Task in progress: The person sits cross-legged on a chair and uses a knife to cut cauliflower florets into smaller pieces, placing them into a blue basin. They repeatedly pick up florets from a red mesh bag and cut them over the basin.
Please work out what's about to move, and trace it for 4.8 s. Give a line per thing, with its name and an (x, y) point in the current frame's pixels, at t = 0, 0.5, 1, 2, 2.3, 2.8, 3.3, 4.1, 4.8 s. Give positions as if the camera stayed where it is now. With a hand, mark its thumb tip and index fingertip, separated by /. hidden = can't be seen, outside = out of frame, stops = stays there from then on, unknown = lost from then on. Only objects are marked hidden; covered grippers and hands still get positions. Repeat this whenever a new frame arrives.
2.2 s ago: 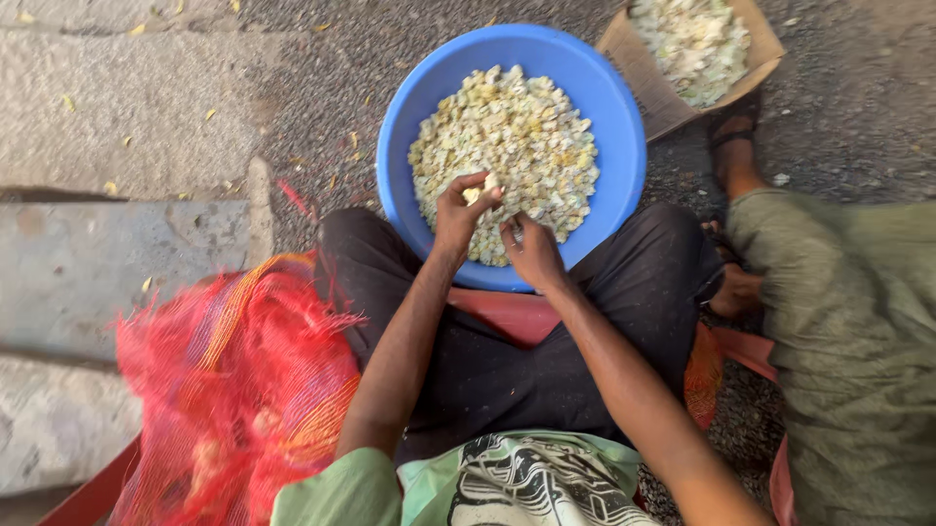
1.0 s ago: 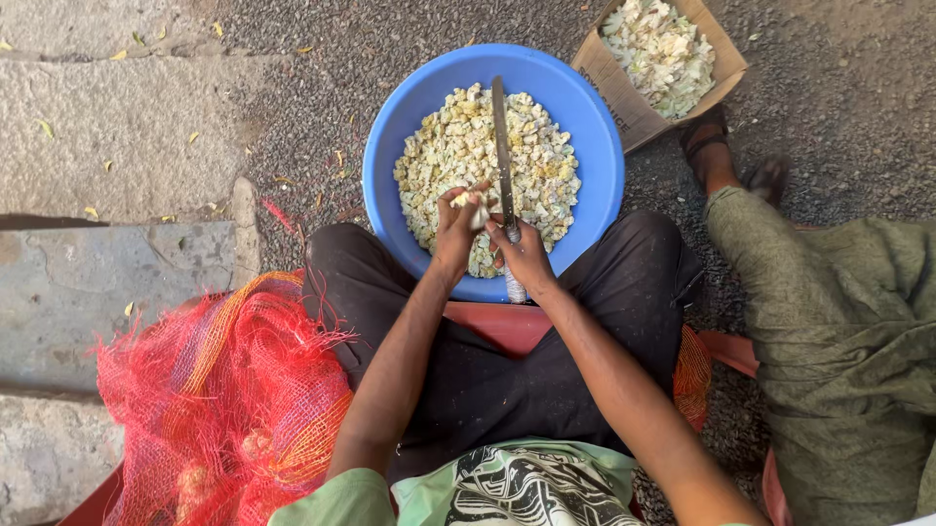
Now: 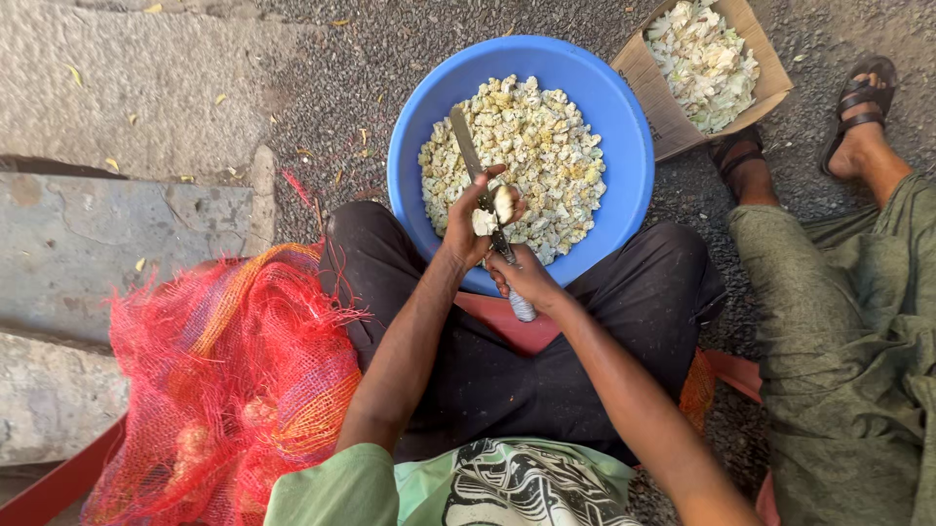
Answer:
long knife with a wrapped handle: (488, 216) (541, 192) (648, 184) (580, 178) (581, 177) (581, 174) (612, 176) (609, 175) (636, 169)
small cauliflower floret: (496, 209) (521, 207) (518, 196) (493, 206) (487, 203) hidden hidden hidden hidden
left hand: (480, 178)/(503, 171) (509, 199)/(520, 184) (523, 206)/(520, 183) (502, 209)/(502, 196) (502, 202)/(495, 194) (519, 210)/(505, 194) (537, 227)/(533, 238) (543, 236)/(537, 233) (530, 238)/(537, 237)
right hand: (485, 254)/(490, 270) (519, 231)/(519, 232) (625, 175)/(623, 172) (551, 225)/(556, 207) (552, 208)/(553, 199) (563, 202)/(549, 186) (613, 193)/(579, 181) (571, 205)/(565, 186) (593, 199)/(618, 168)

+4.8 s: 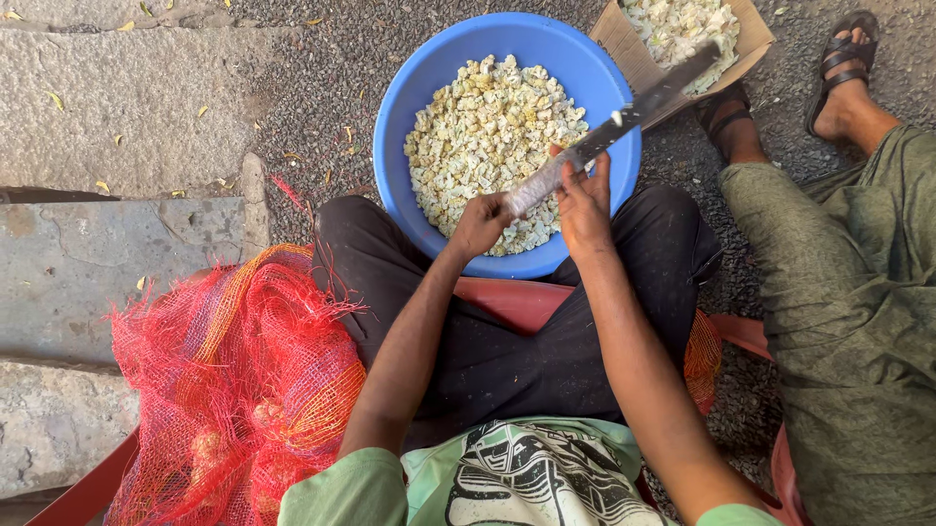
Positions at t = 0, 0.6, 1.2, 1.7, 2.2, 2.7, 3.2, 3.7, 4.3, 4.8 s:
long knife with a wrapped handle: (608, 131) (568, 140) (617, 147) (595, 137) (355, 182) (233, 353) (242, 338) (250, 269) (537, 132) (516, 154)
round cauliflower floret: hidden hidden hidden hidden hidden (254, 387) (266, 374) (256, 337) (468, 191) (462, 172)
red mesh bag: (237, 386) (237, 386) (237, 386) (237, 386) (237, 386) (251, 359) (262, 356) (265, 386) stops
left hand: (514, 213)/(521, 212) (518, 203)/(523, 182) (518, 212)/(523, 208) (511, 194)/(511, 191) (316, 229)/(316, 224) (275, 412)/(266, 389) (277, 379)/(264, 363) (214, 320)/(205, 301) (453, 181)/(458, 163) (442, 159)/(457, 146)
right hand: (569, 166)/(591, 133) (550, 180)/(543, 150) (560, 169)/(581, 146) (547, 174)/(555, 149) (363, 250)/(353, 199) (253, 394)/(242, 373) (267, 379)/(258, 360) (259, 321)/(261, 307) (511, 192)/(521, 157) (513, 215)/(511, 217)

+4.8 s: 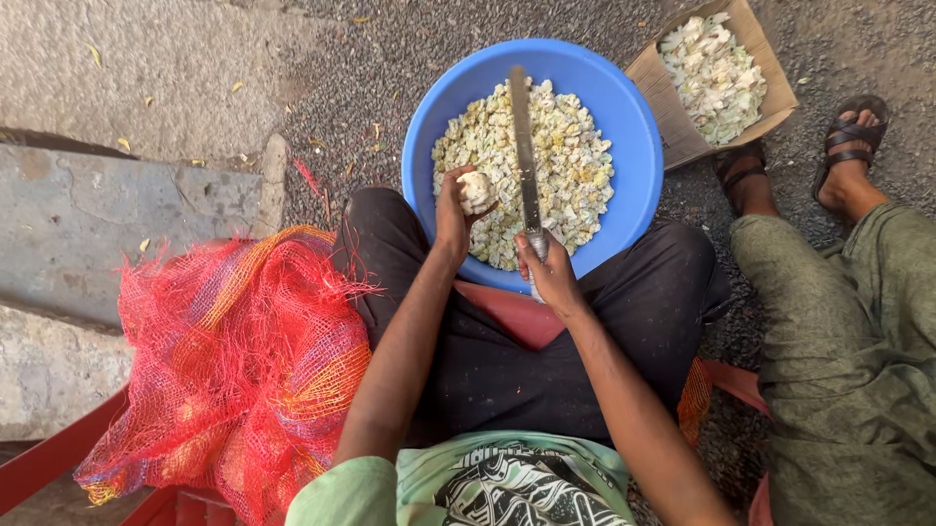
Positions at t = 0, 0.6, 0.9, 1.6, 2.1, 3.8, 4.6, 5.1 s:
long knife with a wrapped handle: (528, 183) (508, 235) (501, 239) (493, 190) (559, 155) (595, 176) stops
round cauliflower floret: (474, 191) (481, 198) (487, 204) (497, 185) (521, 191) (548, 208) stops
left hand: (457, 176)/(473, 166) (471, 169)/(489, 186) (488, 173)/(502, 193) (465, 143)/(510, 151) (526, 186)/(530, 175) (259, 137)/(251, 115) (143, 180)/(91, 134) (456, 238)/(453, 228)
right hand: (517, 241)/(514, 242) (498, 247)/(511, 236) (493, 254)/(506, 243) (496, 247)/(501, 255) (521, 208)/(529, 211) (554, 224)/(550, 222) (556, 223)/(555, 225) (557, 222)/(558, 225)

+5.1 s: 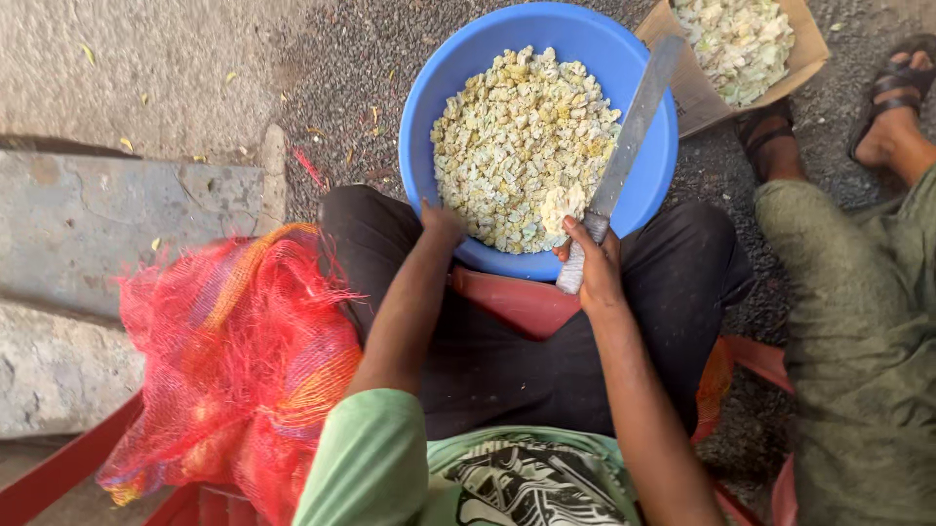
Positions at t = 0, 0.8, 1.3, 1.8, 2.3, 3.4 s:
long knife with a wrapped handle: (619, 165) (643, 151) (642, 149) (585, 161) (529, 239) (520, 154)
round cauliflower floret: (563, 209) (581, 193) (581, 187) (536, 211) (503, 205) (503, 179)
left hand: (461, 228)/(459, 217) (519, 203)/(519, 203) (438, 129)/(438, 131) (521, 201)/(530, 190) (484, 175)/(512, 177) (477, 160)/(497, 151)
right hand: (569, 220)/(570, 222) (587, 201)/(582, 200) (587, 196)/(583, 199) (549, 222)/(547, 217) (517, 249)/(533, 228) (522, 226)/(538, 214)

